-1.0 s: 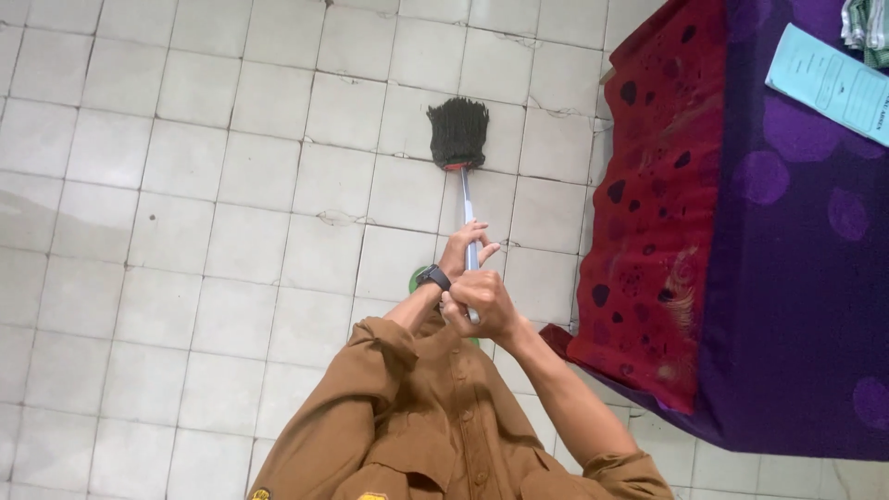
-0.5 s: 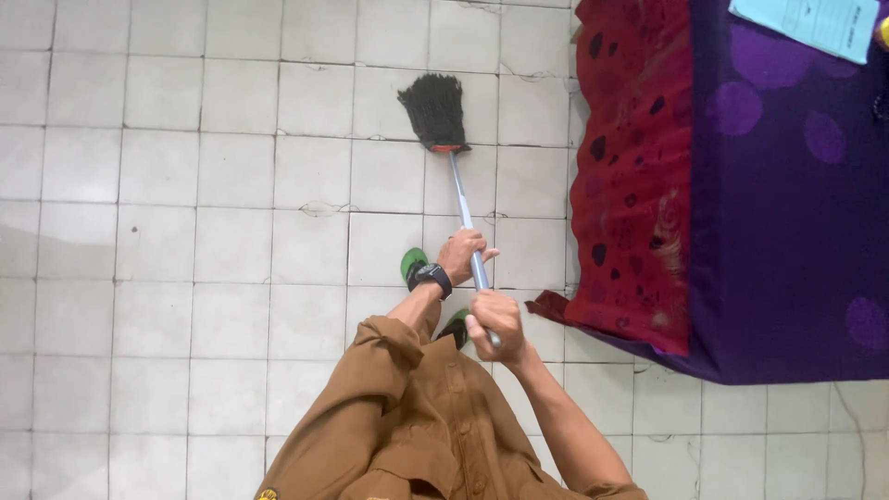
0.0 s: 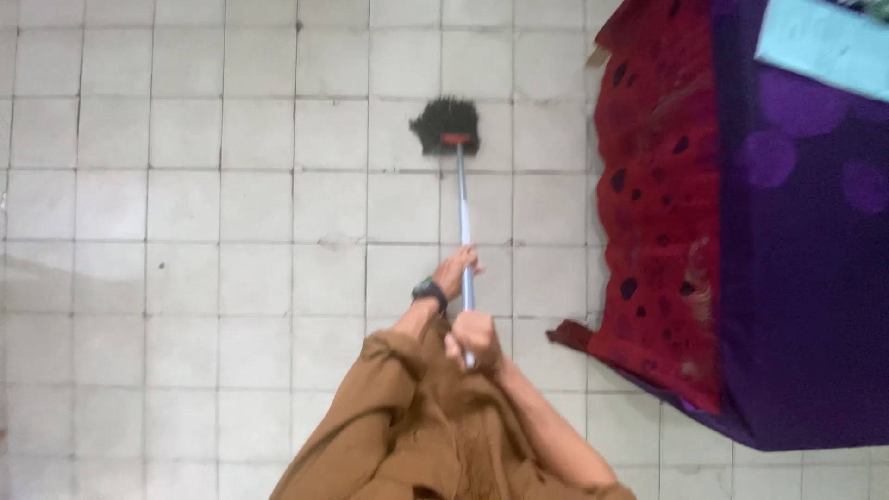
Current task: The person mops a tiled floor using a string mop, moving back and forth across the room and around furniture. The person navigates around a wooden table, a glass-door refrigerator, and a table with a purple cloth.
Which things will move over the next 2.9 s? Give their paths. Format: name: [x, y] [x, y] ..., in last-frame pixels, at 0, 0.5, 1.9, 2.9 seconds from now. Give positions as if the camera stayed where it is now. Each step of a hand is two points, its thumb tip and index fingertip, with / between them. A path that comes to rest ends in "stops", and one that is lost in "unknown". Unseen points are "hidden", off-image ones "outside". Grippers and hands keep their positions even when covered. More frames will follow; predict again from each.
black string mop with pale blue handle: [464, 208] [461, 95] outside outside
left hand: [485, 263]/[477, 264] [490, 183]/[475, 178] outside outside
right hand: [447, 337]/[460, 349] [444, 180]/[455, 202] outside outside

